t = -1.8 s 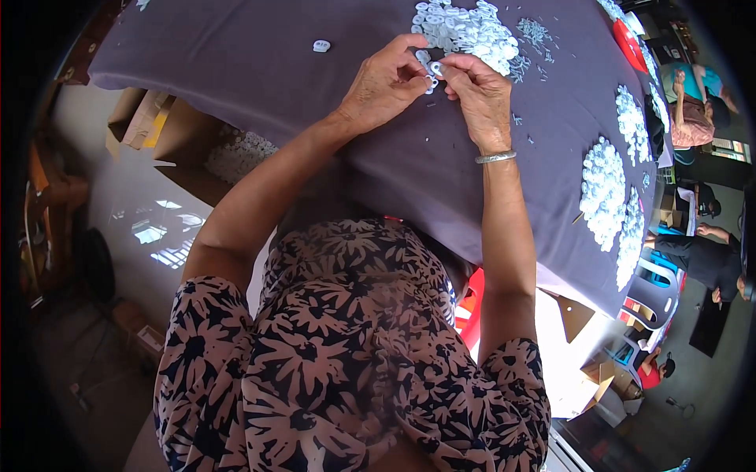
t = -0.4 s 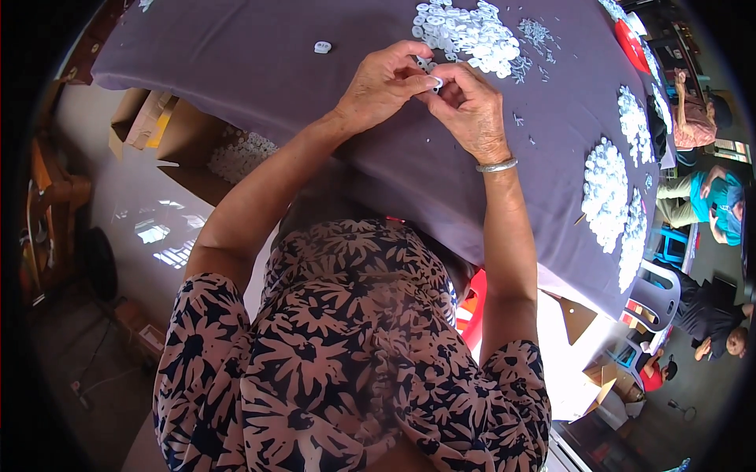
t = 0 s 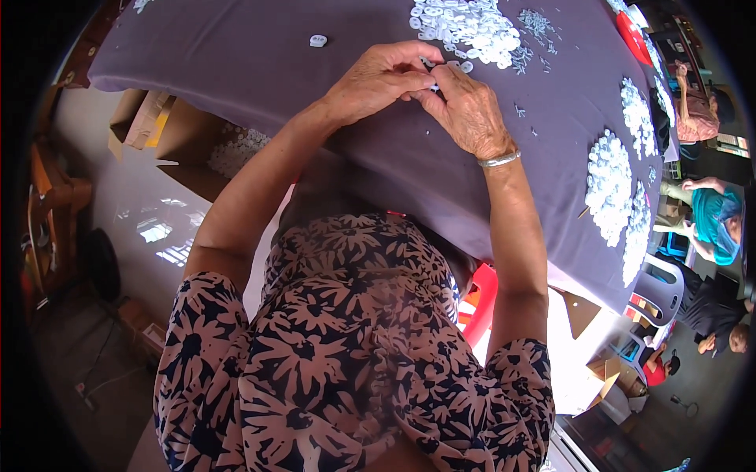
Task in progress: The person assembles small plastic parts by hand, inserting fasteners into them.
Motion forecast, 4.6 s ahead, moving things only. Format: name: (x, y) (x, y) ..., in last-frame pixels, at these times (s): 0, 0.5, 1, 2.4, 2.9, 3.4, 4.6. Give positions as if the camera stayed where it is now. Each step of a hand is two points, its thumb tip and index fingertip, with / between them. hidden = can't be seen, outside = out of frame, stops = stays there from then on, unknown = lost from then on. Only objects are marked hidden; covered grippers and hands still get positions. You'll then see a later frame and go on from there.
white oval plastic base piece: (433, 87) hidden hidden (334, 38) stops
white oval plastic cover piece: (435, 86) hidden hidden (334, 37) stops
white oval plastic base piece: hidden hidden hidden (425, 77) (426, 75) (434, 73) (418, 58)
left hand: (430, 78)/(443, 61) (427, 82)/(448, 69) (427, 81)/(447, 69) (394, 45)/(392, 61) (397, 24)/(389, 65) (408, 40)/(409, 48) (395, 38)/(401, 36)
right hand: (422, 91)/(437, 79) (417, 96)/(434, 91) (413, 93)/(429, 89) (564, 60)/(540, 92) (431, 79)/(435, 67) (437, 77)/(437, 65) (425, 55)/(429, 48)

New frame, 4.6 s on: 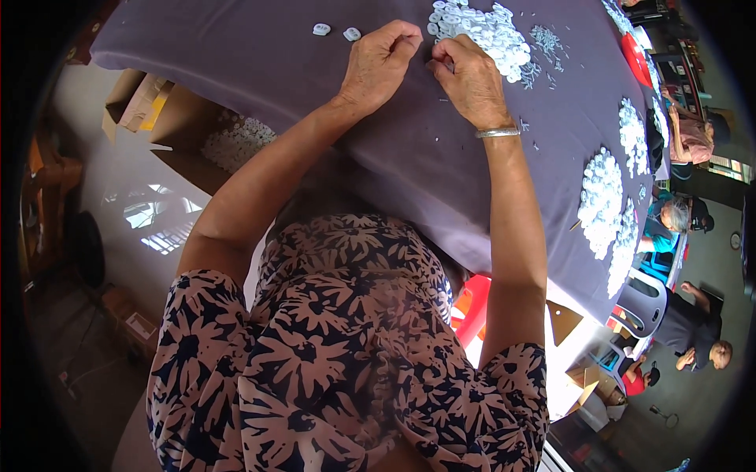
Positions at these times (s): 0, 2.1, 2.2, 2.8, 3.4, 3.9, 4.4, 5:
left hand: (411, 41)/(417, 40) (434, 56)/(432, 51) (435, 61)/(435, 42) (434, 66)/(436, 39) (434, 65)/(437, 41) (434, 68)/(432, 42) (434, 67)/(427, 53) (438, 69)/(432, 61)
right hand: (438, 61)/(443, 55) (448, 96)/(452, 87) (445, 100)/(451, 94) (454, 55)/(449, 53) (446, 57)/(444, 52) (438, 60)/(438, 56) (441, 58)/(441, 58) (468, 88)/(468, 81)

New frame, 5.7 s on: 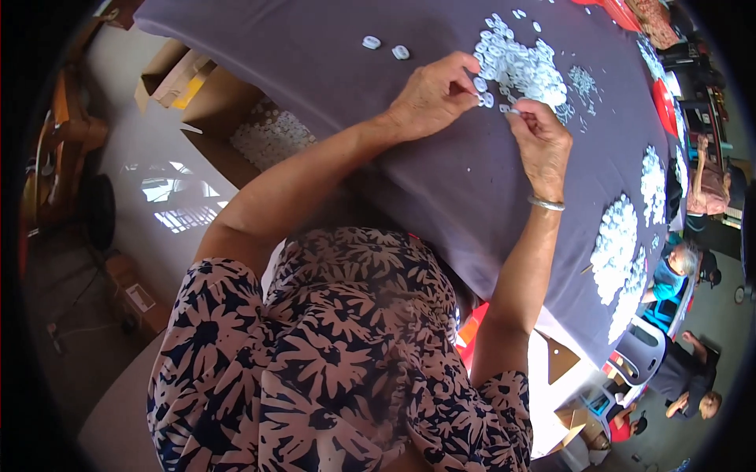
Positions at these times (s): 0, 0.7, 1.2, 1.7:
white oval plastic base piece: (480, 100) (486, 115) stops
white oval plastic cover piece: (507, 109) (498, 97) (489, 99) (483, 104)
left hand: (472, 98)/(476, 84) (481, 111)/(487, 87) stops
right hand: (510, 116)/(513, 107) (505, 99)/(502, 93) (497, 101)/(497, 95) (491, 104)/(488, 98)

